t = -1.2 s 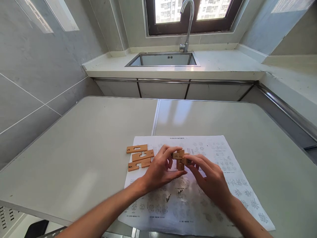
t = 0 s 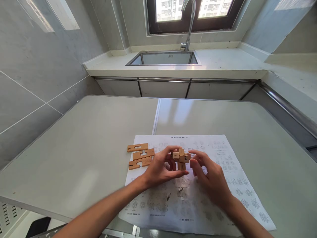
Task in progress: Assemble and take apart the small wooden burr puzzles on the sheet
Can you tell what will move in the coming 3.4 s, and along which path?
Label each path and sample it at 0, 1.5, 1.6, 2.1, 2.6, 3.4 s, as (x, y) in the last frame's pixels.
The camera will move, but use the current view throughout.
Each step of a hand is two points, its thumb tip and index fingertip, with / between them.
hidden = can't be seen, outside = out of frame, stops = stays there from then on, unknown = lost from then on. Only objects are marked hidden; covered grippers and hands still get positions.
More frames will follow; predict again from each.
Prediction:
wooden cross-shaped burr puzzle: (181, 158) (221, 140) (222, 139) stops
left hand: (189, 176)/(183, 151) (184, 168)/(182, 152) (184, 168)/(182, 153) (183, 168)/(185, 162) (185, 177)/(188, 177) (142, 165)/(150, 146)
right hand: (192, 161)/(188, 156) (221, 144)/(223, 143) (222, 143)/(223, 142) (215, 139)/(209, 143) (203, 144)/(201, 150) (199, 149)/(195, 155)

